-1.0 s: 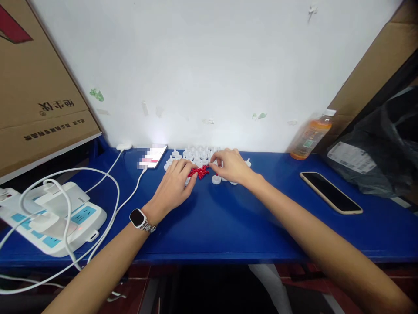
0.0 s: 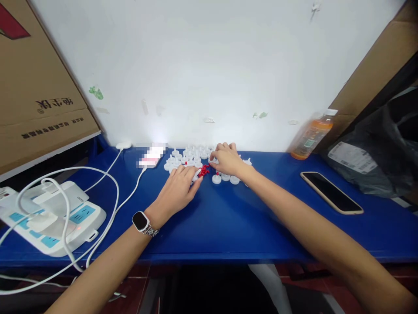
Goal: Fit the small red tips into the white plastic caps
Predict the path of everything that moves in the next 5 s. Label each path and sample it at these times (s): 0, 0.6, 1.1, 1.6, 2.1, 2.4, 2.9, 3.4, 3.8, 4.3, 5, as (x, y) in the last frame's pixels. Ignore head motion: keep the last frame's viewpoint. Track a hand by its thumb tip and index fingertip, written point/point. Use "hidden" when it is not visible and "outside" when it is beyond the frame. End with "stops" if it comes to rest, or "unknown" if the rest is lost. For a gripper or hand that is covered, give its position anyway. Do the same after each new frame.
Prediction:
white plastic cap: (197, 174) (198, 175) (200, 178) (197, 178) (205, 158) (204, 159) (205, 160) hidden hidden hidden hidden
white plastic cap: hidden hidden hidden hidden hidden hidden hidden (194, 170) (192, 173) (191, 172) (197, 180)
left hand: (202, 178)/(200, 176) (203, 179)/(202, 176) (205, 181)/(204, 179) (206, 180)/(204, 161) (194, 176)/(193, 165) (194, 176)/(195, 168) (194, 174)/(197, 169) (197, 176)/(195, 171) (196, 176)/(196, 171) (195, 176)/(194, 171) (203, 184)/(204, 166)
right hand: (211, 161)/(212, 161) (208, 159)/(207, 159) (202, 170)/(203, 170) (199, 170)/(206, 172) (207, 154)/(206, 155) (203, 153)/(204, 153) (215, 154)/(215, 155) (204, 166)/(200, 167) (203, 174)/(205, 176) stops

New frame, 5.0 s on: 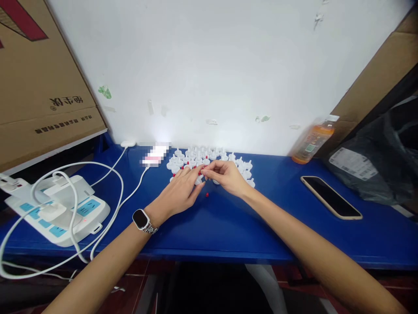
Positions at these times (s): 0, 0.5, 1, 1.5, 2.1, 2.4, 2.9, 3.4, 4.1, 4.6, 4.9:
white plastic cap: (199, 180) (194, 177) (202, 181) (200, 176) (214, 172) (217, 168) hidden hidden hidden hidden hidden
white plastic cap: hidden hidden hidden hidden hidden hidden (187, 167) (193, 174) (197, 173) (200, 175) (209, 162)
small red tip: (207, 194) (207, 194) (211, 180) hidden hidden hidden hidden hidden hidden hidden hidden
small red tip: hidden hidden hidden hidden hidden hidden hidden hidden (205, 168) (204, 171) (211, 157)
left hand: (204, 184)/(205, 166) (201, 180)/(203, 170) (206, 185)/(208, 178) (205, 181)/(200, 169) (197, 175)/(195, 174) (195, 172)/(194, 170) (193, 170)/(192, 163) (198, 178)/(200, 171) (201, 179)/(204, 168) (203, 180)/(205, 161) (202, 175)/(198, 152)
right hand: (202, 172)/(205, 174) (209, 186)/(213, 186) (213, 184)/(213, 185) (211, 176)/(205, 168) (218, 170)/(216, 172) (215, 168)/(214, 167) (198, 157)/(198, 158) (206, 180)/(208, 178) (205, 168)/(202, 171) (201, 169)/(208, 172) (211, 158)/(215, 162)

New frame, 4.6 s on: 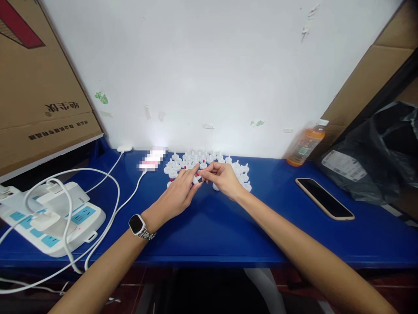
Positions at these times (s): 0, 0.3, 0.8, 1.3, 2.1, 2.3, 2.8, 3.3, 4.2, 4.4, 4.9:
white plastic cap: (197, 180) (206, 166) stops
white plastic cap: hidden hidden hidden hidden (192, 177) (193, 179) (193, 179) (195, 181) (208, 184) (213, 183) (213, 182)
small red tip: (201, 176) (208, 161) (203, 161) stops
left hand: (200, 184)/(201, 166) (199, 180)/(195, 157) (196, 183)/(197, 180) (198, 185)/(199, 182) (198, 182)/(198, 172) (198, 183)/(198, 174) (198, 184)/(198, 174) (199, 184)/(200, 175) (187, 174)/(185, 157) (190, 177)/(189, 162) (185, 175)/(186, 167)
right hand: (197, 174)/(204, 176) (208, 163)/(211, 167) (211, 169)/(210, 171) (212, 168)/(212, 170) (199, 162)/(199, 171) (209, 163)/(210, 165) (210, 166)/(210, 166) (197, 171)/(200, 173) (210, 178)/(212, 180) (214, 178)/(214, 179) (194, 160)/(197, 160)

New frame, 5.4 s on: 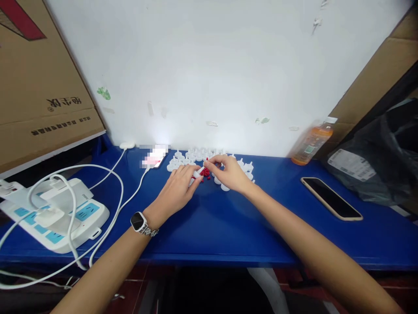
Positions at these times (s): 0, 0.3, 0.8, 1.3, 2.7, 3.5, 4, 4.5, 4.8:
white plastic cap: (197, 174) (197, 175) (199, 174) (200, 173) (198, 159) hidden hidden hidden hidden
white plastic cap: hidden hidden hidden hidden hidden (191, 167) (192, 174) (197, 176) (200, 176)
left hand: (201, 178)/(202, 169) (201, 180)/(202, 171) (203, 178)/(203, 166) (205, 178)/(205, 165) (190, 173)/(189, 173) (192, 172)/(189, 161) (197, 176)/(196, 172) (203, 180)/(202, 175) (206, 181)/(204, 175)
right hand: (206, 164)/(206, 171) (210, 178)/(210, 178) (207, 162)/(207, 161) (206, 163)/(213, 167) (202, 157)/(199, 158) (195, 159)/(196, 163) (202, 180)/(204, 182) (205, 166)/(205, 165) (203, 167)/(207, 170)

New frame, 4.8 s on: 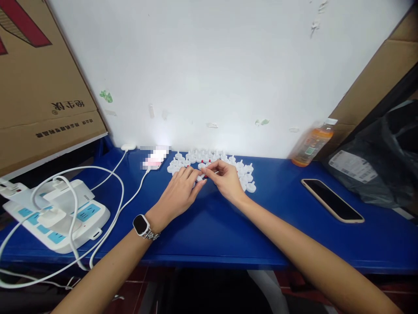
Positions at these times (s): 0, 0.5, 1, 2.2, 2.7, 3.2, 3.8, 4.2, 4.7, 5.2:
white plastic cap: (200, 178) (200, 177) (202, 154) hidden hidden hidden hidden hidden hidden hidden
white plastic cap: hidden hidden hidden hidden (191, 174) (187, 171) (194, 174) (199, 176) (202, 178) (197, 174)
left hand: (205, 182)/(204, 177) (203, 182)/(204, 178) (191, 172)/(191, 168) (184, 173)/(184, 174) (195, 177)/(195, 172) (190, 174)/(191, 168) (198, 179)/(198, 174) (204, 181)/(203, 175) (206, 183)/(208, 175) (203, 179)/(202, 159)
right hand: (202, 169)/(207, 172) (202, 170)/(211, 174) (207, 153)/(210, 155) (188, 154)/(190, 156) (202, 176)/(201, 180) (198, 180)/(200, 177) (206, 166)/(205, 166) (203, 167)/(207, 172) (205, 166)/(215, 173) (208, 168)/(208, 170)

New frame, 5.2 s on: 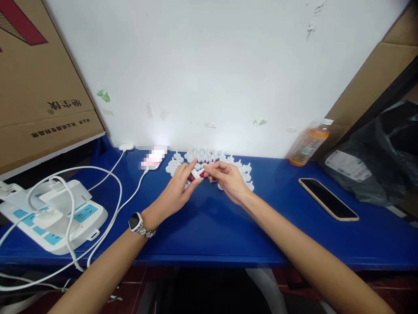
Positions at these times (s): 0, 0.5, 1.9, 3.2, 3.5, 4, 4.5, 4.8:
left hand: (201, 179)/(201, 159) (203, 180)/(204, 169) (198, 180)/(195, 179) (201, 181)/(200, 176) (201, 180)/(200, 175) (196, 178)/(195, 173) (197, 178)/(197, 174) (202, 182)/(203, 181)
right hand: (207, 168)/(207, 170) (210, 170)/(214, 173) (215, 155)/(215, 154) (206, 173)/(208, 176) (207, 171)/(208, 173) (201, 180)/(202, 178) (204, 167)/(206, 171) (204, 171)/(208, 173)

